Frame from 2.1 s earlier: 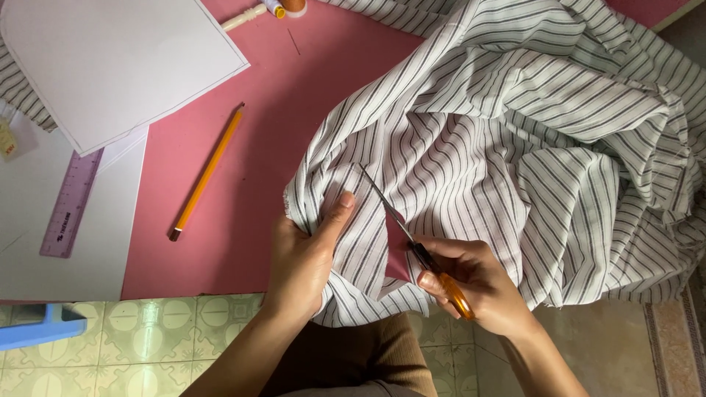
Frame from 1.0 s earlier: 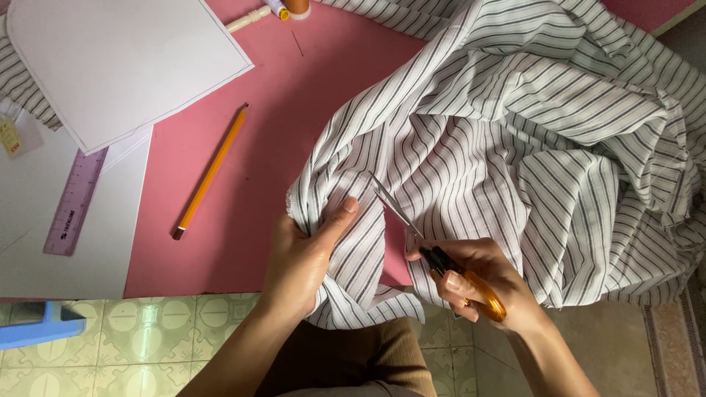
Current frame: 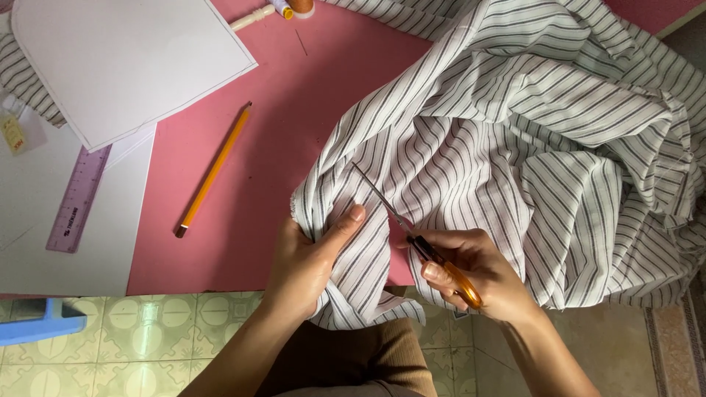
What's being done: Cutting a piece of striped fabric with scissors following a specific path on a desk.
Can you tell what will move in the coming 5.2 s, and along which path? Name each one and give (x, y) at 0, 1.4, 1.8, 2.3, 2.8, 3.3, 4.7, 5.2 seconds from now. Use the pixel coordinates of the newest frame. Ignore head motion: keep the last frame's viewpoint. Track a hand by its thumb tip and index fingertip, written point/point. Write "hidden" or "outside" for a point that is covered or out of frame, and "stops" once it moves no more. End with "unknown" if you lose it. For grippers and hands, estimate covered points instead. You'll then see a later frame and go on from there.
orange-handled scissors: (421, 245) (433, 249) (441, 240) (468, 242) (420, 85) (438, 121) (407, 217) (396, 219)
white striped fabric: (496, 165) (496, 167) (514, 159) (505, 145) (505, 145) (489, 132) (483, 145) (479, 140)
left hand: (372, 204)/(364, 214) (308, 177)/(308, 176) (312, 144)/(300, 151) (224, 28)/(226, 36) (313, 277)/(311, 270) (269, 362)/(285, 337) (275, 191)/(248, 202) (298, 193)/(287, 181)
right hand: (428, 268)/(402, 244) (436, 273)/(415, 253) (446, 265)/(418, 239) (458, 266)/(451, 241) (410, 108)/(426, 61) (414, 150)/(447, 101) (398, 226)/(391, 226) (400, 239)/(377, 225)

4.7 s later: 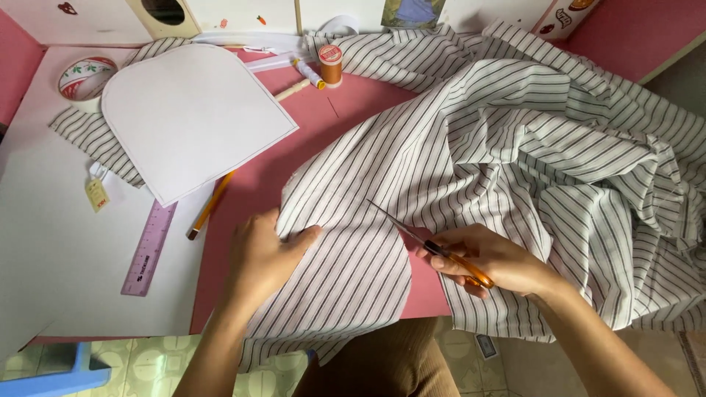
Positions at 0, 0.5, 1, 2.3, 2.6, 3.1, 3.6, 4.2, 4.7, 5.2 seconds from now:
orange-handled scissors: (435, 248) (426, 250) (415, 271) (397, 262) (398, 263) (399, 265) (405, 268) (383, 265) stops
white striped fabric: (496, 182) (493, 179) (489, 188) (475, 183) (471, 184) (471, 185) (474, 190) (469, 184) (461, 184) (462, 186)
left hand: (316, 231)/(292, 242) (342, 231)/(328, 222) (330, 227)/(325, 230) (323, 229)/(325, 225) (325, 227)/(317, 221) (328, 229)/(320, 229) (318, 224)/(310, 216) (317, 232)/(316, 220) stops
right hand: (428, 256)/(420, 257) (433, 267)/(409, 256) (419, 296)/(394, 279) (400, 293)/(379, 259) (404, 290)/(384, 265) (406, 297)/(386, 264) (410, 296)/(385, 265) (386, 290)/(362, 268) (383, 293)/(364, 264) (386, 293)/(369, 252)

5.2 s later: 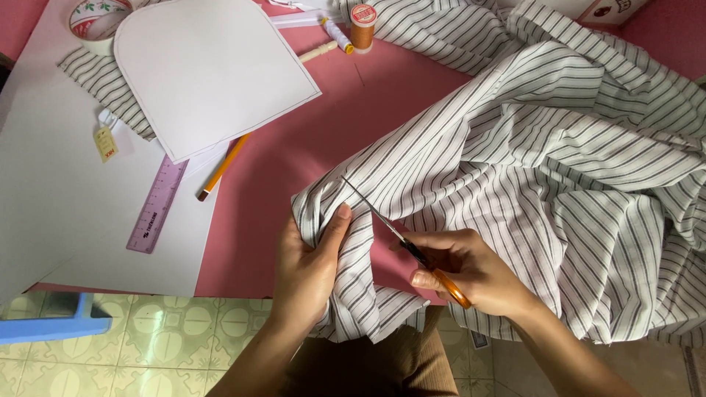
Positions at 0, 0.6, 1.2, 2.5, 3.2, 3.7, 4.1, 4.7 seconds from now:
orange-handled scissors: (413, 249) (412, 250) (417, 251) (412, 254) (418, 257) (427, 263) (430, 262) (436, 258)
left hand: (345, 208)/(344, 198) (347, 212)/(344, 197) (354, 213)/(342, 194) (356, 216)/(346, 199) (349, 214)/(342, 213) (333, 204)/(331, 211) (361, 212)/(350, 213) (379, 241)/(354, 203)
right hand: (412, 282)/(395, 236) (414, 280)/(391, 245) (416, 284)/(398, 246) (416, 283)/(393, 245) (418, 289)/(396, 250) (423, 295)/(399, 253) (431, 291)/(399, 254) (448, 287)/(412, 250)

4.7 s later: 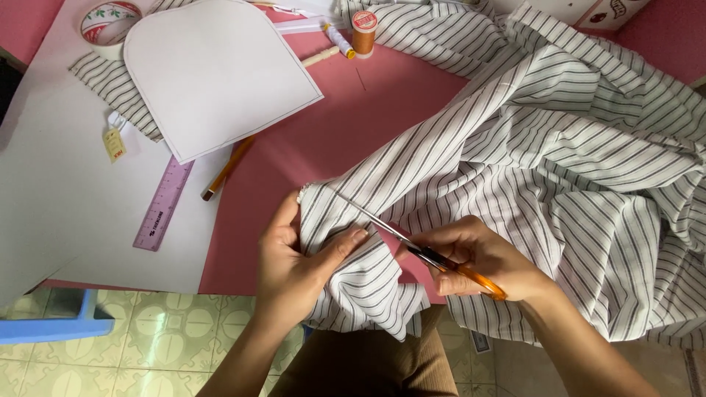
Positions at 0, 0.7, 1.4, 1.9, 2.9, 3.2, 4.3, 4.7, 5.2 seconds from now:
orange-handled scissors: (428, 255) (416, 255) (420, 252) (420, 254) (526, 223) (551, 229) (494, 296) (515, 313) (551, 289)
white striped fabric: (513, 176) (512, 177) (514, 179) (514, 179) (586, 175) (624, 175) (599, 213) (623, 217) (639, 200)
left hand: (372, 237)/(348, 201) (360, 236)/(337, 194) (364, 236)/(340, 188) (361, 236)/(341, 187) (260, 177)/(260, 180) (422, 21)/outside (340, 285)/(360, 288) (444, 217)/(462, 139) (493, 137)/(469, 155)
right hand: (439, 283)/(405, 248) (424, 295)/(394, 257) (423, 290)/(397, 253) (422, 299)/(396, 257) (523, 256)/(487, 217) (547, 233)/(508, 226) (487, 317)/(470, 278) (510, 347)/(487, 290) (547, 325)/(511, 268)

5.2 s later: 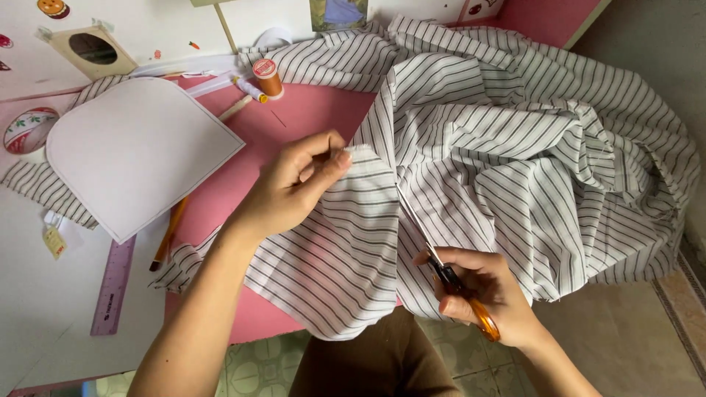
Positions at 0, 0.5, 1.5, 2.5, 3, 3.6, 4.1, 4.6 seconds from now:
orange-handled scissors: (446, 273) (433, 282) (344, 283) (344, 282) (349, 280) (359, 280) (384, 290) (363, 284)
white striped fabric: (469, 182) (471, 183) (420, 192) (392, 208) (387, 211) (392, 205) (414, 196) (404, 197)
left hand: (346, 158)/(338, 177) (349, 165)/(339, 168) (264, 201)/(268, 193) (236, 206)/(246, 188) (225, 206)/(241, 187) (233, 204)/(252, 190) (291, 250)/(287, 180) (291, 265)/(282, 183)
right hand: (442, 309)/(416, 263) (435, 321)/(401, 270) (344, 328)/(308, 278) (335, 326)/(317, 262) (340, 322)/(323, 265) (348, 321)/(332, 268) (388, 333)/(360, 287) (360, 333)/(332, 277)

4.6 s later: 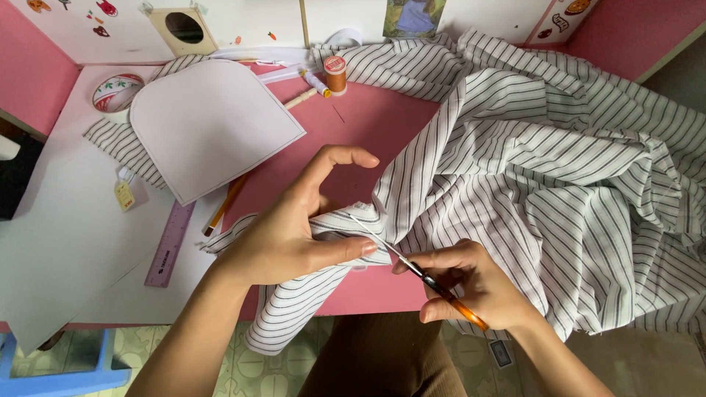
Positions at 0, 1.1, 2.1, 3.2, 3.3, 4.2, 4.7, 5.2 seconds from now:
orange-handled scissors: (425, 277) (425, 280) (498, 284) (435, 316) (416, 347) outside outside (385, 258)
white striped fabric: (502, 193) (503, 195) (537, 194) (513, 212) (510, 219) (479, 277) (464, 272) (484, 306)
left hand: (375, 243)/(376, 166) (371, 251)/(380, 179) (262, 169)/(262, 147) (285, 292)/(291, 296) (264, 329)/(271, 335) (338, 332)/(341, 318) (297, 362)/(304, 338) (284, 304)/(289, 269)
right hand: (420, 321)/(392, 266) (419, 323)/(401, 275) (486, 314)/(487, 266) (422, 330)/(437, 348) (399, 363)/(392, 358) outside outside/(384, 375) (374, 272)/(378, 260)

